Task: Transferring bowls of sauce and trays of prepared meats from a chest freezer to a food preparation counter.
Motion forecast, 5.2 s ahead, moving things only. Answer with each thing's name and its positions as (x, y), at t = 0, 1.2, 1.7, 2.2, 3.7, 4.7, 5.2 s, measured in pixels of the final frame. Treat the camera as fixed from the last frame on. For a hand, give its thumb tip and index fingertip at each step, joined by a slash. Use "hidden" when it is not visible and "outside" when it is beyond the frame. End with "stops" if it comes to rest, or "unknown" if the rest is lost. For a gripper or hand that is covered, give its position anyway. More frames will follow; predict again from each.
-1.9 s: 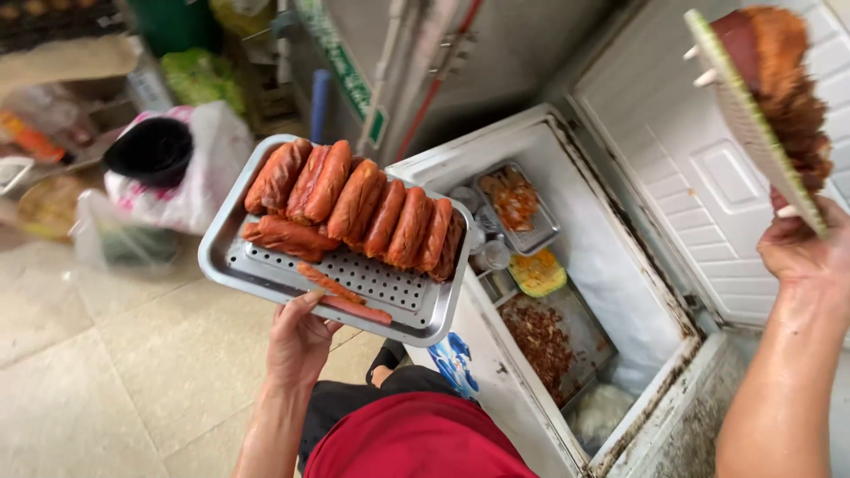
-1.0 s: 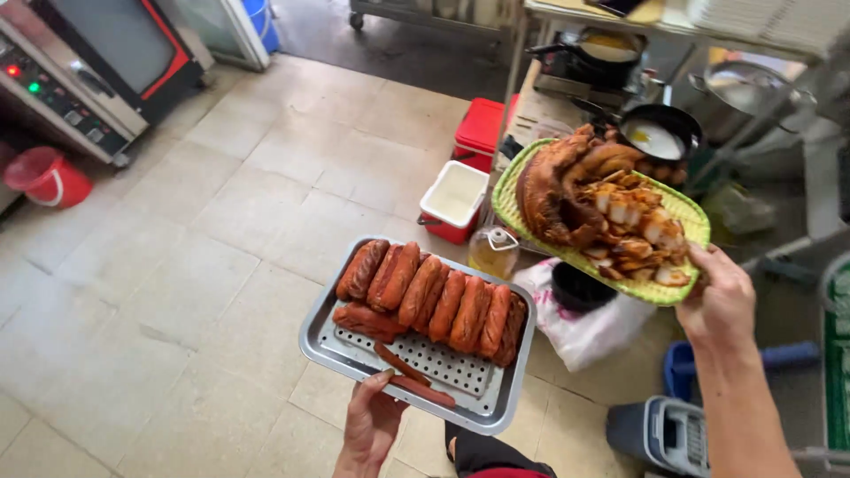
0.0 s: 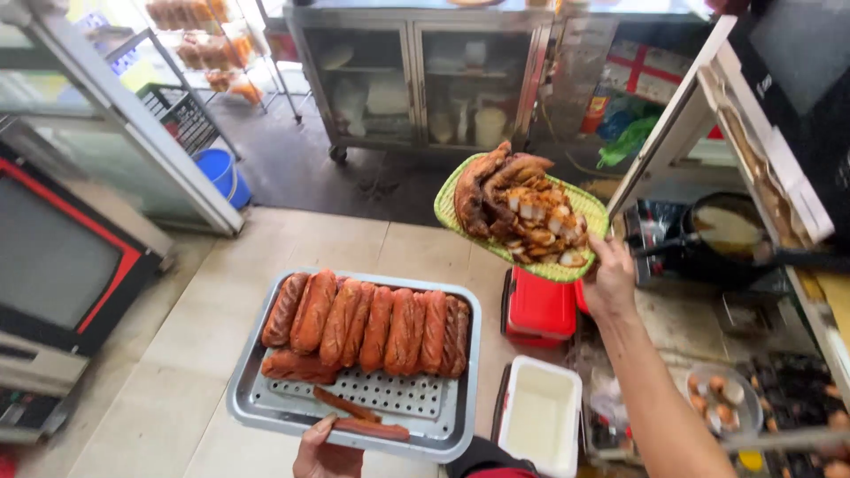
perforated steel tray of sausages: (356, 361) outside outside outside outside outside outside
green woven basket of roast pork: (522, 212) outside outside outside outside stops
left hand: (324, 426)/(355, 407) (561, 3)/(570, 6) outside outside outside outside outside
right hand: (593, 239)/(588, 226) (732, 7)/(734, 6) outside outside outside outside outside

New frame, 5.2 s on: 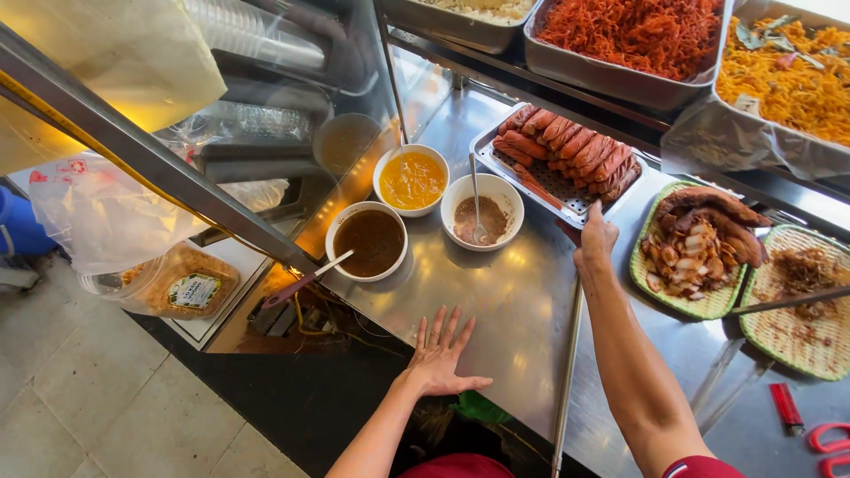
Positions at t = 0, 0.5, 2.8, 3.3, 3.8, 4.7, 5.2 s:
perforated steel tray of sausages: (558, 162) (511, 135) hidden hidden hidden hidden hidden
right hand: (599, 197)/(587, 204) (550, 169)/(547, 184) outside outside unknown

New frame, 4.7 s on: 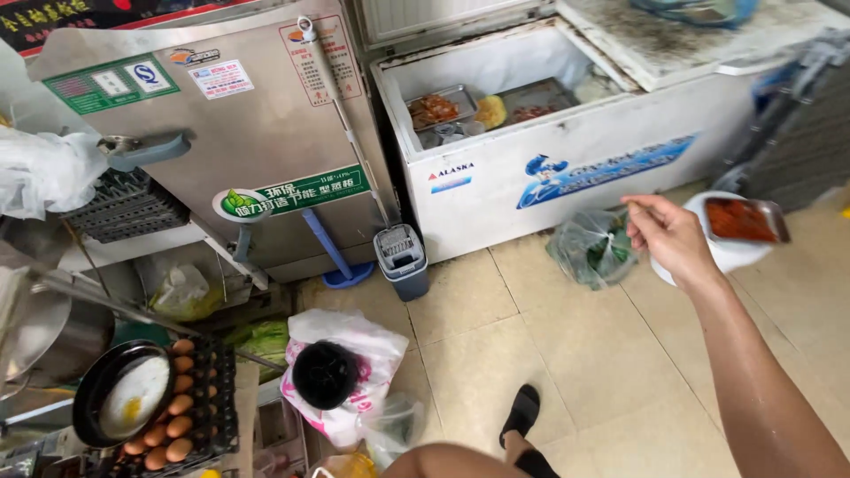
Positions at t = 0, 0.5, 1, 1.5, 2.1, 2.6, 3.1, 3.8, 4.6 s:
green woven basket of omelette: (490, 112) (490, 112) (490, 112) (490, 112) (399, 69) (438, 52) (542, 14) (548, 3) (548, 3)
large square metal tray of chopped meat: (538, 104) (538, 104) (538, 104) (538, 104) (538, 104) (538, 104) (538, 104) (452, 77) (450, 91)
right hand: (633, 210)/(622, 203) (591, 68)/(584, 66) (525, 5)/(517, 7) (431, 70)/(430, 76) (415, 82)/(421, 86) (458, 67)/(458, 72) (553, 45)/(553, 48) (482, 73)/(490, 73) (492, 91)/(500, 100)

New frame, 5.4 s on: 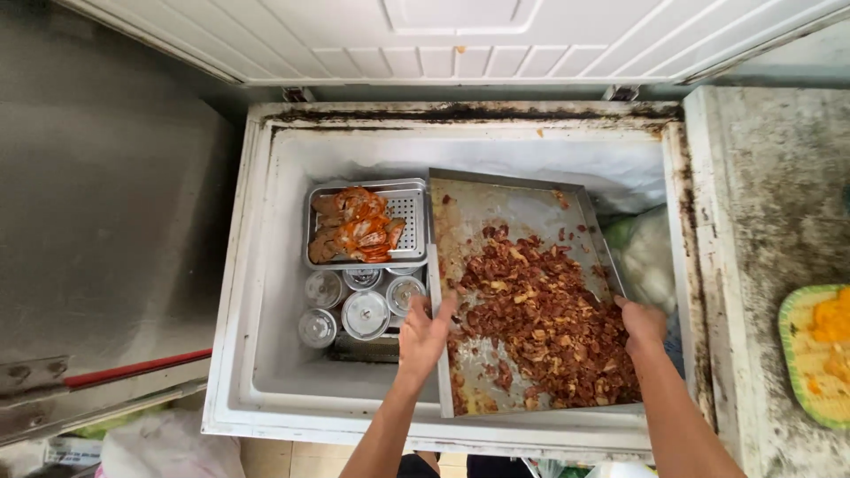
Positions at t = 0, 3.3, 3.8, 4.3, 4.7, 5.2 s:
green woven basket of omelette: (819, 355) hidden hidden outside outside hidden
large square metal tray of chopped meat: (534, 295) hidden hidden outside hidden hidden
white chest freezer lid: (458, 37) hidden (548, 7) (535, 197) outside hidden

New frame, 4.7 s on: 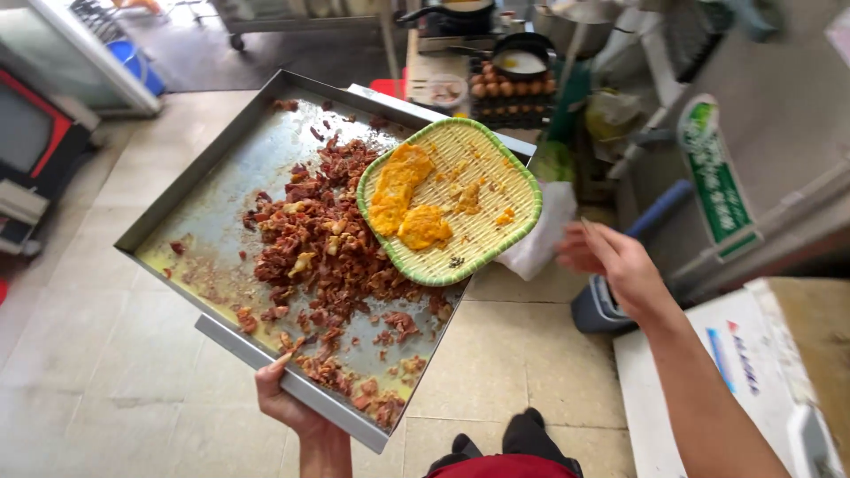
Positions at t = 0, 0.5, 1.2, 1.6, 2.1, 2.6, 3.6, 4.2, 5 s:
green woven basket of omelette: (449, 202) (299, 172) (253, 0) outside outside outside outside outside outside
large square metal tray of chopped meat: (319, 259) (163, 238) (136, 89) (211, 34) outside outside outside outside outside
left hand: (277, 362)/(285, 326) (138, 341)/(161, 316) (110, 144)/(127, 138) (162, 72)/(182, 77) outside outside outside outside outside
right hand: (589, 230)/(566, 231) (350, 147)/(344, 146) outside outside outside outside outside outside outside

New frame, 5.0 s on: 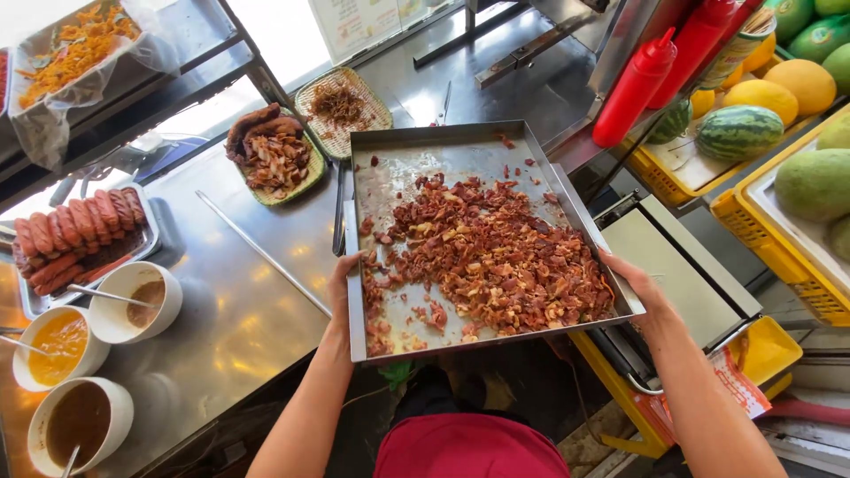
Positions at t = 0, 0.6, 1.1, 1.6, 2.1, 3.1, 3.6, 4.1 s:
green woven basket of omelette: (449, 222) (424, 213) stops
large square metal tray of chopped meat: (478, 239) (474, 149) (485, 105) (492, 98) (513, 89) (522, 90) (520, 94) (507, 83)
metal tongs: (339, 212) (339, 212) (339, 212) (339, 212) (339, 212) (339, 212) (351, 213) (333, 162)
left hand: (357, 254)/(381, 239) (338, 162)/(376, 142) (388, 144)/(405, 146) (389, 118)/(401, 130) (413, 96)/(423, 112) (432, 164)/(419, 161) (369, 183)/(369, 185) (328, 193)/(315, 197)
right hand: (601, 253)/(579, 256) (570, 223)/(558, 228) (552, 183)/(536, 182) (539, 183)/(529, 186) (483, 159)/(492, 158) (464, 138)/(471, 142) (459, 145)/(467, 146) (445, 172)/(458, 172)

